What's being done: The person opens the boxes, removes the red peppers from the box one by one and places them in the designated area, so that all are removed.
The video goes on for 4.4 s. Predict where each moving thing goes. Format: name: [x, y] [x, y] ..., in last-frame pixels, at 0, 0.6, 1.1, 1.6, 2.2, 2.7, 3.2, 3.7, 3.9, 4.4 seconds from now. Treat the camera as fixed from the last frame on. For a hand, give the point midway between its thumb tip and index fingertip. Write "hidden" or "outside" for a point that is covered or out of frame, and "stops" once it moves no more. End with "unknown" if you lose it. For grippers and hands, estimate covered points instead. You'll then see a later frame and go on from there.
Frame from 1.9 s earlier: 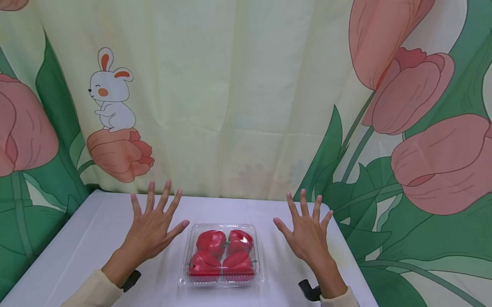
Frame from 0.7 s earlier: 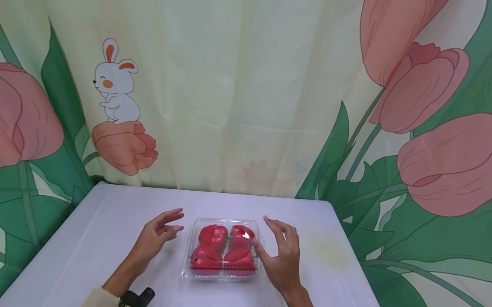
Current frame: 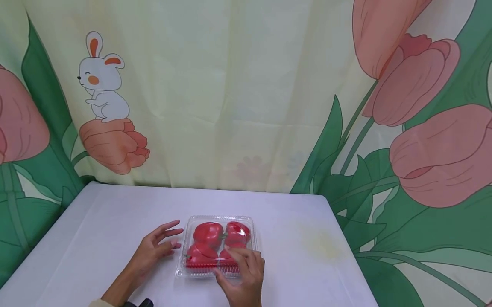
clear plastic box lid: [218, 246] [219, 246] [219, 245] [219, 242] [218, 234] [218, 227] [217, 225] [223, 213] [224, 206] [220, 203]
left hand: [179, 232] [182, 236] [182, 237] [182, 238] [182, 239] [183, 239] stops
right hand: [220, 260] [195, 280] [196, 279] [196, 274] [200, 261] [204, 244] [203, 241] [203, 218] [209, 206] [225, 190]

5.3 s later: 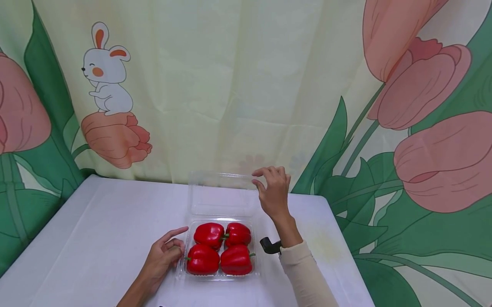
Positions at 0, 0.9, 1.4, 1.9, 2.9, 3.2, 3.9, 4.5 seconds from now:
right hand: [254, 177] [260, 181] [256, 193] [254, 200] [252, 203] [248, 218] [236, 253] [236, 258]

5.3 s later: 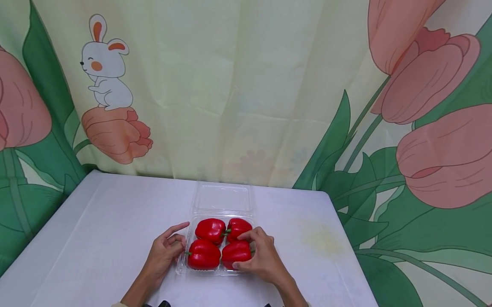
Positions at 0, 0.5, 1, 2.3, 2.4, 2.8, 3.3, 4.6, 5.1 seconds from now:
red bell pepper: [237, 255] [238, 254] [240, 251] [269, 224] [271, 223] stops
right hand: [238, 253] [239, 250] [245, 245] [274, 221] [276, 220] [280, 220] [280, 222] [271, 218] [256, 223]

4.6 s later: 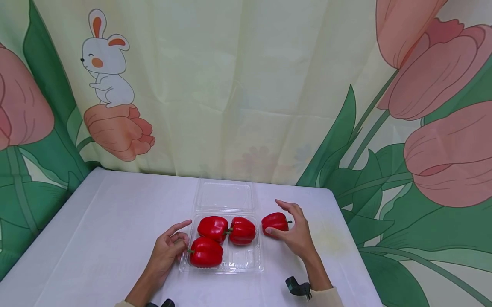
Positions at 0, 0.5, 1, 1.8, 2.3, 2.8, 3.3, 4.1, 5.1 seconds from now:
red bell pepper: [242, 230] [242, 230] [242, 230] [242, 230] [242, 232] [243, 232] [246, 228] [265, 218] [283, 236]
right hand: [274, 216] [259, 221] [244, 227] [239, 231] [238, 234] [239, 233] [242, 228] [261, 218] [281, 233]

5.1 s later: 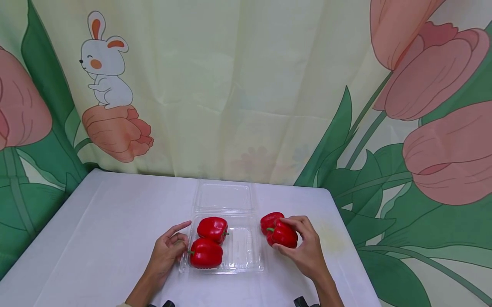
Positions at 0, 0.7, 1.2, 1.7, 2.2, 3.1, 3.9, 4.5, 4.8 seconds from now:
red bell pepper: [282, 235] [281, 249] [278, 252] stops
right hand: [280, 233] [277, 246] [274, 248] [274, 248] [274, 247] [257, 237] [222, 245] [210, 249] [206, 251]

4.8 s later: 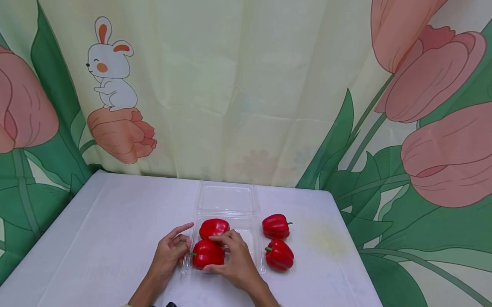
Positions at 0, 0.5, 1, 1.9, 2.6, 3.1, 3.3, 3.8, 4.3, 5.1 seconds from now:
red bell pepper: [208, 255] [207, 254] [208, 253] [216, 246] [239, 228] [254, 218] [261, 217] [278, 214] [292, 214] [311, 216]
right hand: [208, 252] [204, 253] [205, 251] [215, 242] [238, 225] [257, 217] [264, 215] [280, 212] [294, 212] [315, 214]

